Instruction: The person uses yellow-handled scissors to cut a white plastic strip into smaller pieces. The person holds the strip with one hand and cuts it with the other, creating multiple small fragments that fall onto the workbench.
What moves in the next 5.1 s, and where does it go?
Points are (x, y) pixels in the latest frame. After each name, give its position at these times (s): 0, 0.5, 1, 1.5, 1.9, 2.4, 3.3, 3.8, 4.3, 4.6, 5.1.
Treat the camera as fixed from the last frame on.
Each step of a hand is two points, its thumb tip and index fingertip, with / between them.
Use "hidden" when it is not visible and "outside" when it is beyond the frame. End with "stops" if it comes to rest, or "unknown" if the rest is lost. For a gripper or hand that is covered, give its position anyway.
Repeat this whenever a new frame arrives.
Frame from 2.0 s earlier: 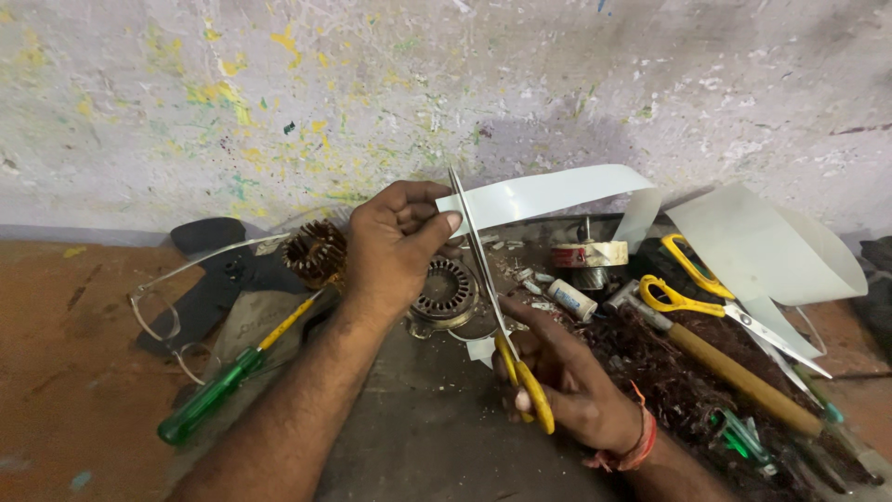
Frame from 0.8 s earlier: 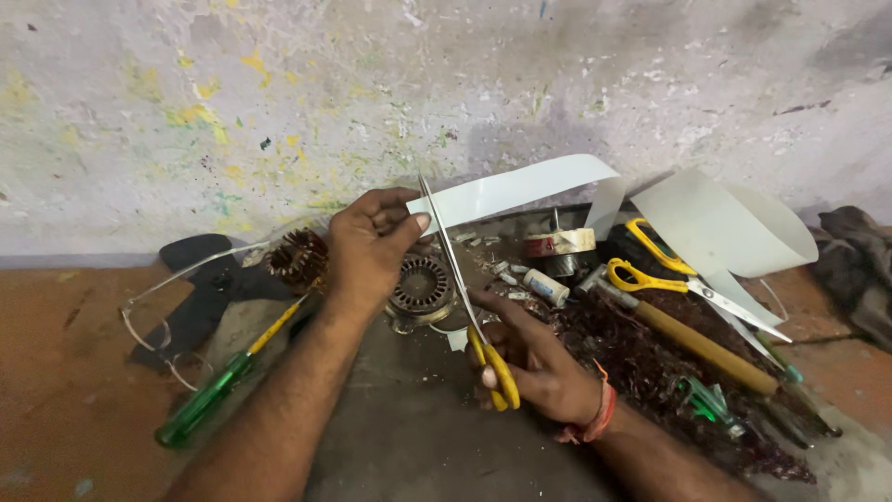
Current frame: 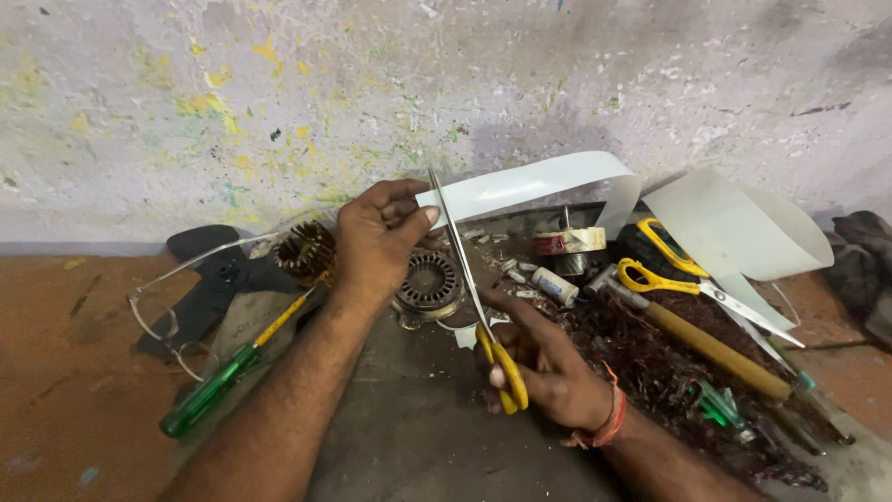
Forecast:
large yellow-handled scissors: (479, 312) (476, 314) (534, 276) (543, 260) (482, 316) (484, 303) (482, 305) (481, 306) (480, 311) stops
long white plastic strip: (532, 180) (526, 188) (519, 215) (554, 222) (479, 160) (520, 185) (520, 183) (517, 181) (514, 185) (509, 186) (504, 191)
left hand: (433, 212)/(429, 187) (424, 208)/(420, 209) (439, 218)/(431, 215) (449, 258)/(459, 239) (397, 194)/(393, 179) (434, 212)/(427, 195) (436, 213)/(427, 197) (432, 213)/(425, 198) (426, 212)/(423, 211) (421, 213)/(415, 209) (423, 213)/(416, 205)
right hand: (490, 373)/(478, 293) (498, 382)/(473, 301) (537, 349)/(524, 262) (557, 340)/(535, 251) (523, 371)/(481, 307) (505, 365)/(484, 287) (498, 366)/(480, 289) (494, 369)/(476, 294) (499, 373)/(480, 300) stops

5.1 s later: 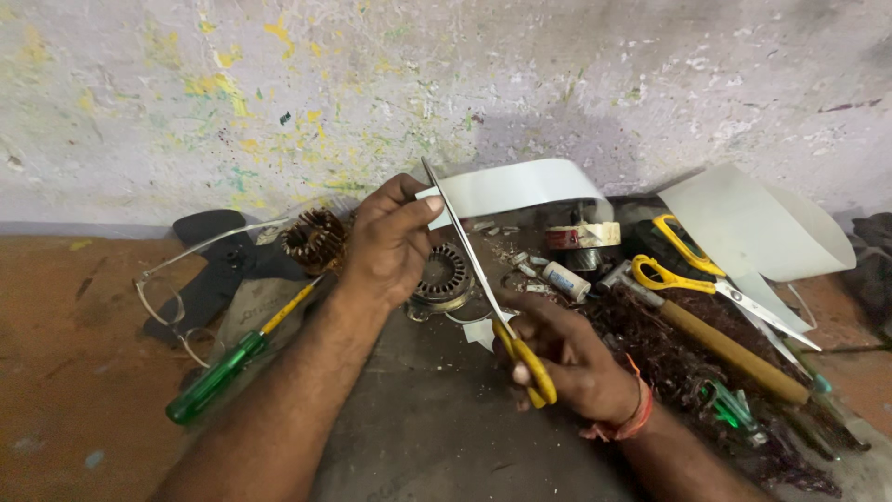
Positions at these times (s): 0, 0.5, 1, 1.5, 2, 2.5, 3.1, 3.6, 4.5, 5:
large yellow-handled scissors: (495, 307) (554, 263) (489, 313) (502, 300) (497, 302) (495, 302) (495, 303) (494, 304) (491, 308) (522, 286)
long white plastic strip: (521, 181) (576, 269) (473, 148) (523, 168) (534, 176) (533, 176) (533, 176) (530, 173) (515, 183) (533, 196)
left hand: (437, 202)/(431, 194) (468, 296)/(515, 272) (401, 185)/(391, 164) (441, 199)/(436, 175) (448, 205)/(443, 185) (448, 205)/(442, 186) (448, 207)/(444, 188) (446, 202)/(442, 183) (432, 200)/(429, 196) (455, 215)/(453, 204)
right hand: (516, 369)/(494, 298) (565, 329)/(549, 251) (541, 372)/(498, 310) (522, 368)/(498, 289) (512, 369)/(497, 280) (507, 370)/(495, 281) (507, 370)/(493, 285) (506, 367)/(493, 288) (515, 379)/(489, 297) (535, 355)/(520, 270)

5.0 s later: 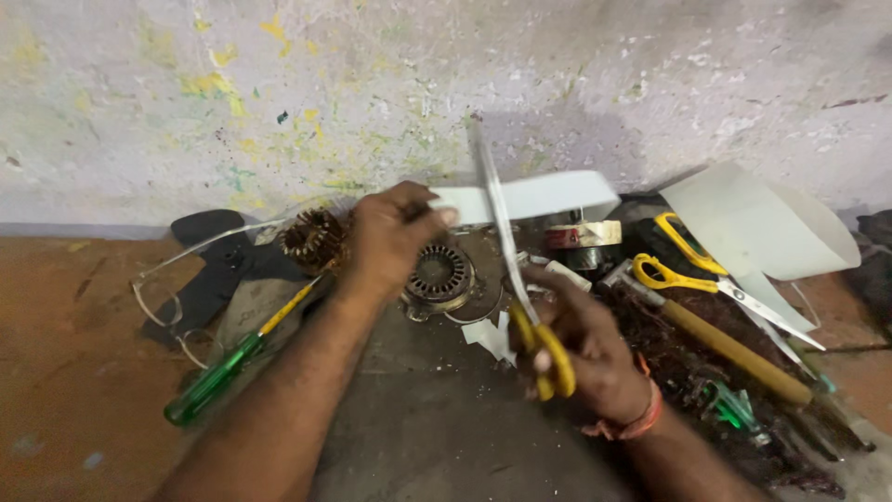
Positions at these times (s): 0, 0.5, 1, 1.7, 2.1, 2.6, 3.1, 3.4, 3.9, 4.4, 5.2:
large yellow-handled scissors: (519, 287) (538, 276) (485, 330) (492, 306) (491, 305) (491, 306) (492, 308) (492, 308) (489, 310) (489, 315) (569, 263)
long white plastic strip: (530, 197) (556, 230) (491, 178) (522, 182) (520, 180) (518, 179) (518, 180) (519, 175) (509, 179) (499, 185) (543, 276)
left hand: (451, 216)/(449, 205) (472, 276)/(473, 257) (394, 187)/(381, 159) (441, 207)/(434, 188) (444, 206)/(436, 189) (445, 206)/(435, 189) (444, 206)/(437, 188) (442, 205)/(434, 187) (432, 203)/(432, 197) (426, 205)/(425, 202) (472, 298)/(487, 286)
right hand: (531, 356)/(516, 271) (550, 343)/(534, 257) (533, 381)/(490, 322) (510, 372)/(493, 288) (503, 376)/(488, 289) (507, 377)/(494, 288) (509, 378)/(493, 288) (508, 372)/(491, 291) (511, 377)/(490, 293) (514, 380)/(489, 299) (584, 329)/(567, 244)

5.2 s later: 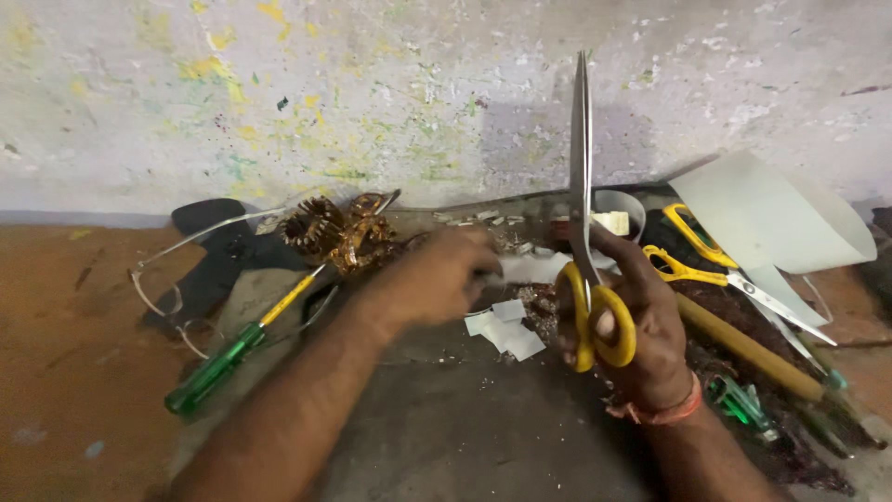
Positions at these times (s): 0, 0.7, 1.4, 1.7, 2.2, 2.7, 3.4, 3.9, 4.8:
large yellow-handled scissors: (584, 252) (502, 331) (506, 296) (505, 296) (504, 297) (503, 297) (504, 305) (511, 302) (500, 325)
long white plastic strip: (555, 266) (486, 166) (517, 165) (517, 164) (517, 163) (514, 164) (501, 166) (518, 165) (485, 170)
left hand: (482, 287)/(498, 275) (410, 177)/(403, 158) (445, 190)/(439, 169) (446, 188)/(440, 170) (445, 189)/(441, 171) (443, 187)/(438, 171) (432, 185)/(431, 184) (434, 184)/(433, 181) (403, 172)/(390, 144)
right hand: (598, 319)/(582, 233) (555, 381)/(517, 317) (524, 361)/(503, 277) (522, 363)/(500, 278) (520, 362)/(500, 281) (519, 362)/(501, 284) (528, 370)/(505, 289) (536, 366)/(513, 286) (540, 379)/(505, 310)

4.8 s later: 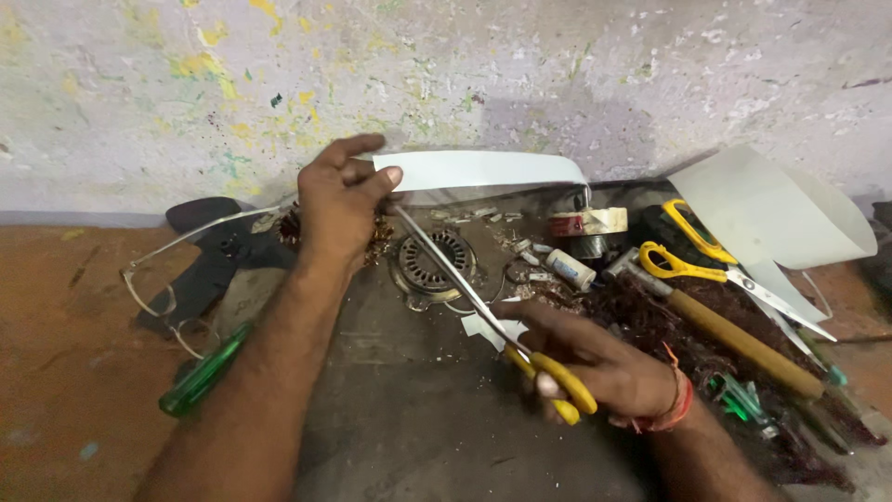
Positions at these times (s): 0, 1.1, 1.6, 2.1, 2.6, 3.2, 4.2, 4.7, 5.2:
large yellow-handled scissors: (496, 326) (501, 299) (500, 299) (501, 298) (501, 299) (498, 303) (561, 257) (502, 307) (509, 290)
long white plastic strip: (481, 169) (525, 170) (523, 173) (524, 170) (520, 169) (506, 175) (530, 203) (417, 137) (527, 176)
left hand: (397, 172)/(384, 144) (451, 195)/(444, 180) (451, 195)/(444, 180) (452, 196)/(444, 181) (449, 192)/(441, 180) (438, 194)/(435, 191) (472, 299)/(500, 279) (376, 150)/(365, 126) (441, 193)/(442, 161)
right hand: (537, 381)/(502, 310) (514, 363)/(498, 282) (514, 365)/(498, 281) (512, 366)/(498, 282) (514, 365)/(499, 282) (520, 371)/(498, 287) (569, 329)/(567, 241) (535, 381)/(503, 289) (518, 388)/(513, 267)

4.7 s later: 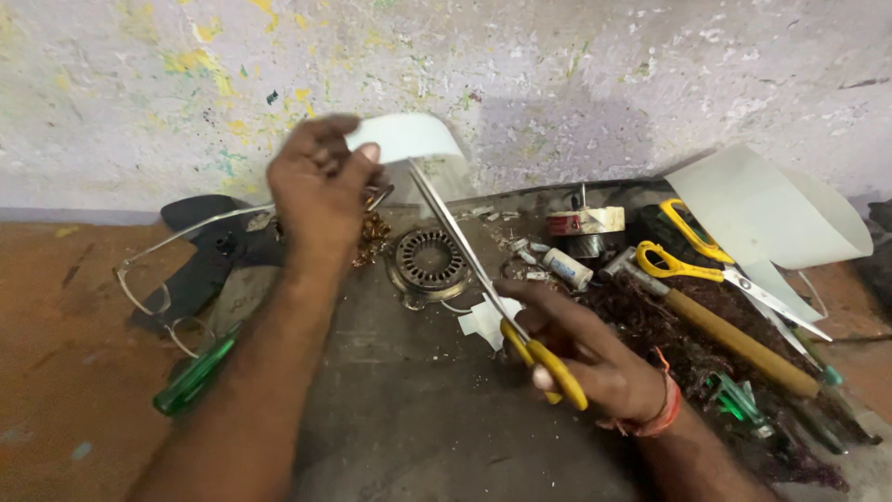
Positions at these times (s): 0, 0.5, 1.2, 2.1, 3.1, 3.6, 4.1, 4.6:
large yellow-handled scissors: (502, 307) (509, 290) (500, 295) (499, 294) (501, 297) (496, 304) (559, 261) (538, 274)
long white plastic strip: (417, 135) (528, 175) (515, 170) (514, 167) (495, 169) (494, 171) (493, 192) (489, 217)
left hand: (375, 149)/(364, 124) (442, 192)/(443, 159) (448, 189)/(442, 168) (449, 190)/(443, 168) (444, 185)/(434, 168) (430, 187)/(428, 178) (462, 213)/(462, 202) (453, 214)/(458, 198)
right hand: (535, 382)/(503, 288) (518, 389)/(513, 267) (513, 365)/(498, 278) (513, 366)/(495, 279) (516, 367)/(497, 280) (519, 375)/(493, 286) (567, 335)/(561, 240) (561, 353)/(537, 255)

